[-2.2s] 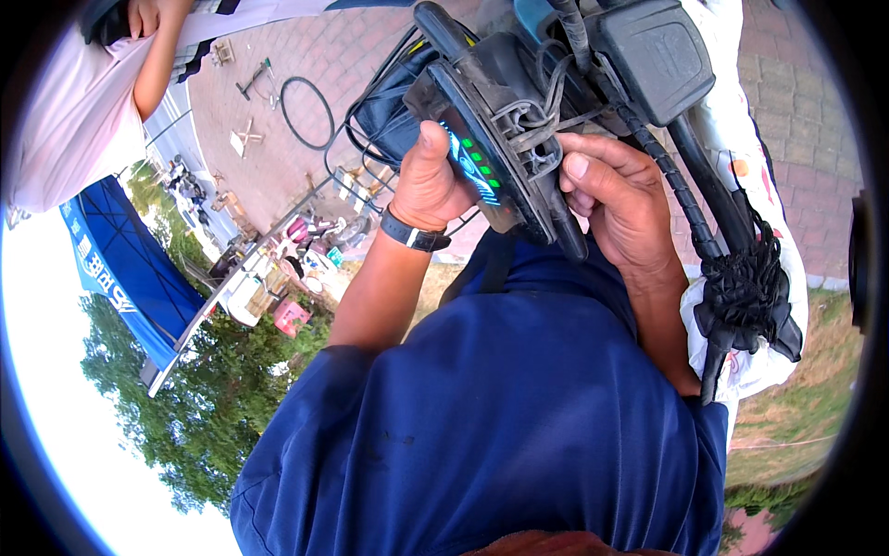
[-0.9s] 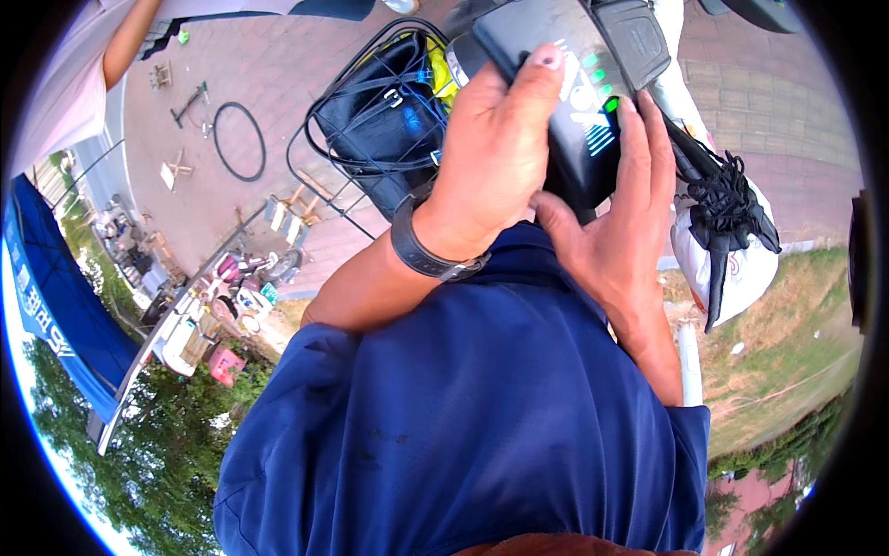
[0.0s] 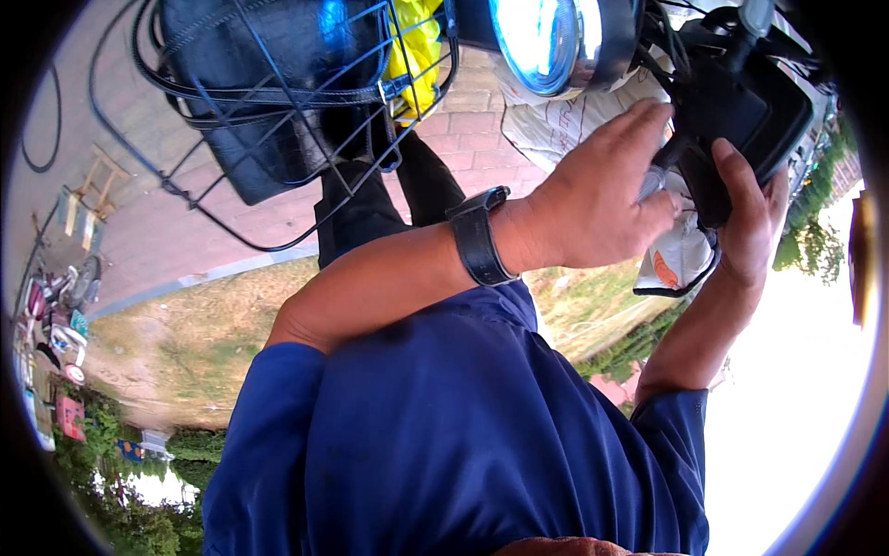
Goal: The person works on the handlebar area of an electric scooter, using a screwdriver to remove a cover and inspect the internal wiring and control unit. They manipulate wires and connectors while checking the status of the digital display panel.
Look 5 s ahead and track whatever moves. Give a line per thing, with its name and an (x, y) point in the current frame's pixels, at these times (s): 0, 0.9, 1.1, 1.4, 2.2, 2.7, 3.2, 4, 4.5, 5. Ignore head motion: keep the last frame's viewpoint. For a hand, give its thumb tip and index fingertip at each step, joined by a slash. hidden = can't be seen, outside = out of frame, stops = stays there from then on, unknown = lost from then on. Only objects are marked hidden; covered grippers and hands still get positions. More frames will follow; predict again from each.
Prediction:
black scooter display panel with mounting bar: (739, 128) (751, 145) (753, 145) (754, 162) (703, 145) (660, 118) (565, 53) (549, 45) stops
left hand: (672, 203)/(665, 105) (689, 230)/(683, 119) (687, 234)/(683, 123) (686, 236)/(689, 124) (632, 199)/(635, 108) (667, 129)/(642, 88) (592, 5)/(578, 16) (596, 13)/(556, 13) (604, 25)/(556, 16) (609, 36)/(554, 15)
right hand: (723, 142)/(726, 112) (767, 210)/(757, 142) (770, 207)/(751, 135) (779, 223)/(757, 150) (721, 194)/(687, 118) (628, 242)/(708, 132) (634, 217)/(660, 142) (614, 200)/(623, 131) (599, 195)/(607, 130) (591, 188)/(596, 124)

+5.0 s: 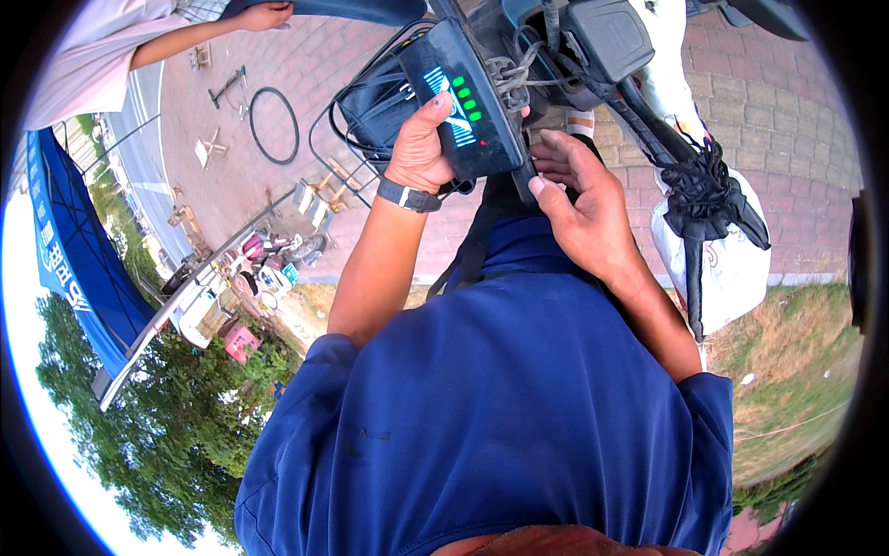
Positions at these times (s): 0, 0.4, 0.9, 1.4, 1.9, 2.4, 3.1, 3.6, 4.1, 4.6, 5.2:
black scooter display panel with mounting bar: (460, 101) (462, 103) (464, 107) (480, 100) (460, 110) (462, 111) (465, 113) (478, 101) (473, 100) (481, 95) (486, 93)
small black clip: hidden hidden hidden hidden hidden hidden outside (720, 35) (637, 36) (623, 48) (590, 57)
left hand: (442, 91)/(494, 73) (450, 98)/(497, 77) (453, 102)/(494, 77) (476, 101)/(499, 77) (455, 107)/(478, 80) unknown
right hand: (538, 182)/(545, 134) (541, 182)/(550, 134) (557, 225)/(569, 149) (753, 209)/(783, 152) unknown

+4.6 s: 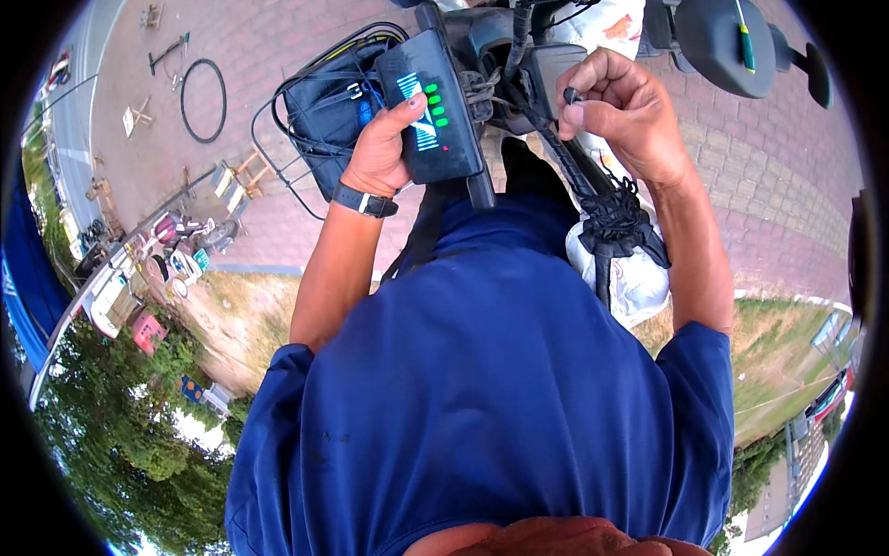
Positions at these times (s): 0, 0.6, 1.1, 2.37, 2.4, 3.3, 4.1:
small black clip: (572, 96) (540, 96) (517, 104) (500, 103) (500, 103) (504, 87) (496, 98)
right hand: (570, 110)/(572, 92) (540, 107)/(548, 90) (524, 112)/(526, 98) (512, 114)/(512, 99) (512, 113)/(512, 99) (520, 92)/(499, 76) (507, 104)/(492, 90)

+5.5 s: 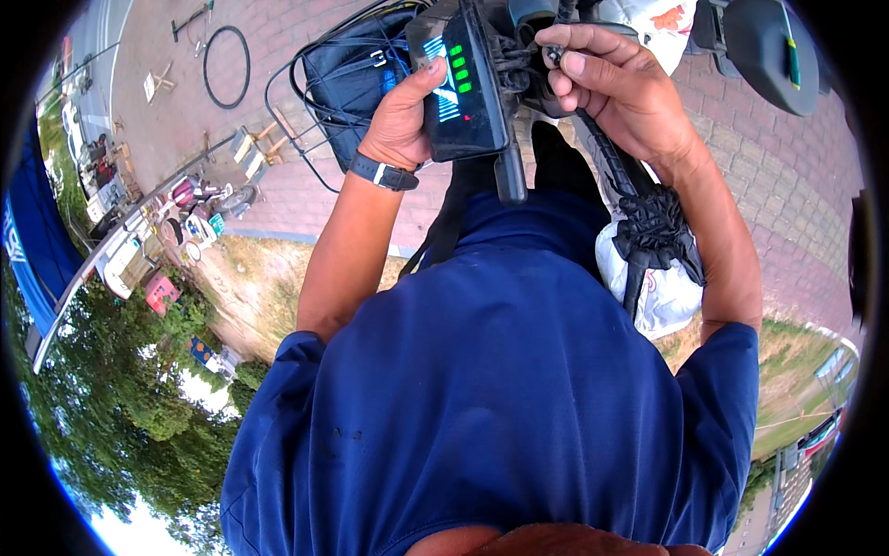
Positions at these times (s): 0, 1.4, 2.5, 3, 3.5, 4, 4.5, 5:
small black clip: (554, 54) (550, 50) (556, 49) (558, 50) (546, 65) (540, 83) stops
right hand: (575, 59)/(539, 36) (565, 53)/(545, 37) (565, 62)/(559, 36) (563, 63)/(561, 36) (564, 69)/(548, 51) (553, 84)/(538, 68) stops

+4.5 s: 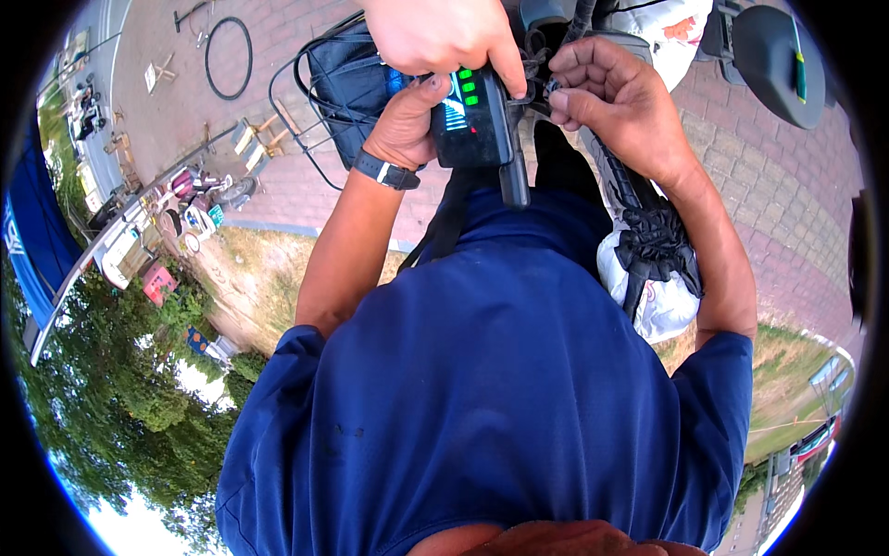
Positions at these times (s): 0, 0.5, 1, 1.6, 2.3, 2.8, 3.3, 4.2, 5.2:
small black clip: (551, 86) (551, 85) (550, 82) (546, 96) (550, 86) (546, 81) (541, 83) (543, 83) (606, 62)
right hand: (556, 91)/(551, 68) (558, 92)/(550, 73) (561, 91)/(548, 70) (556, 104)/(545, 85) (558, 96)/(547, 66) (556, 88)/(545, 69) (556, 87)/(540, 70) (558, 88)/(542, 68) (621, 70)/(606, 47)

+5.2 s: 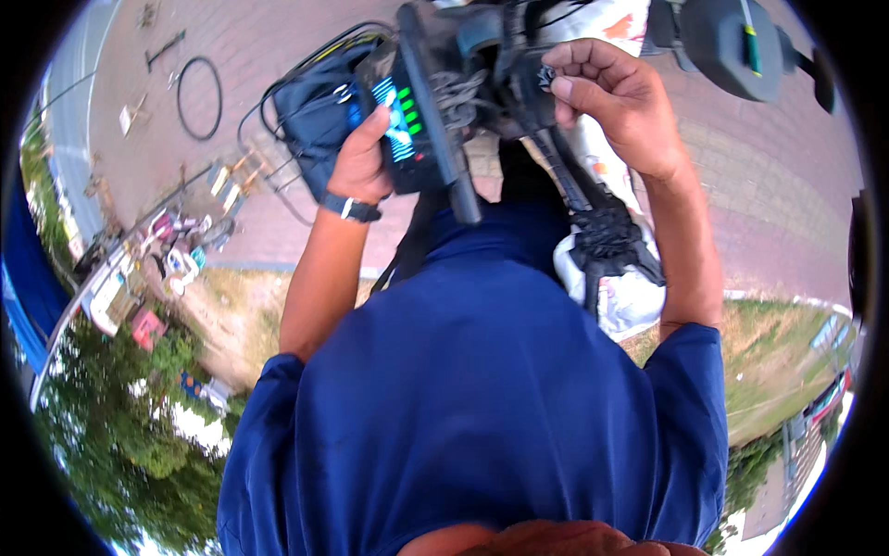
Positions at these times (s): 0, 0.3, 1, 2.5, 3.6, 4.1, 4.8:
black scooter display panel with mounting bar: (404, 118) (397, 121) (388, 132) (519, 115) (591, 120) (567, 121) (437, 132)
small black clip: (546, 76) (681, 45) hidden hidden hidden hidden hidden
left hand: (380, 102)/(429, 89) (369, 107)/(422, 95) (359, 121)/(412, 112) (504, 135)/(533, 116) (540, 128)/(556, 113) (512, 125)/(541, 110) (421, 121)/(485, 95)
right hand: (561, 82)/(545, 62) (691, 53)/(686, 38) (642, 51)/(640, 41) (491, 191)/(565, 116) (564, 224)/(584, 134) (537, 226)/(574, 132) (454, 221)/(522, 154)

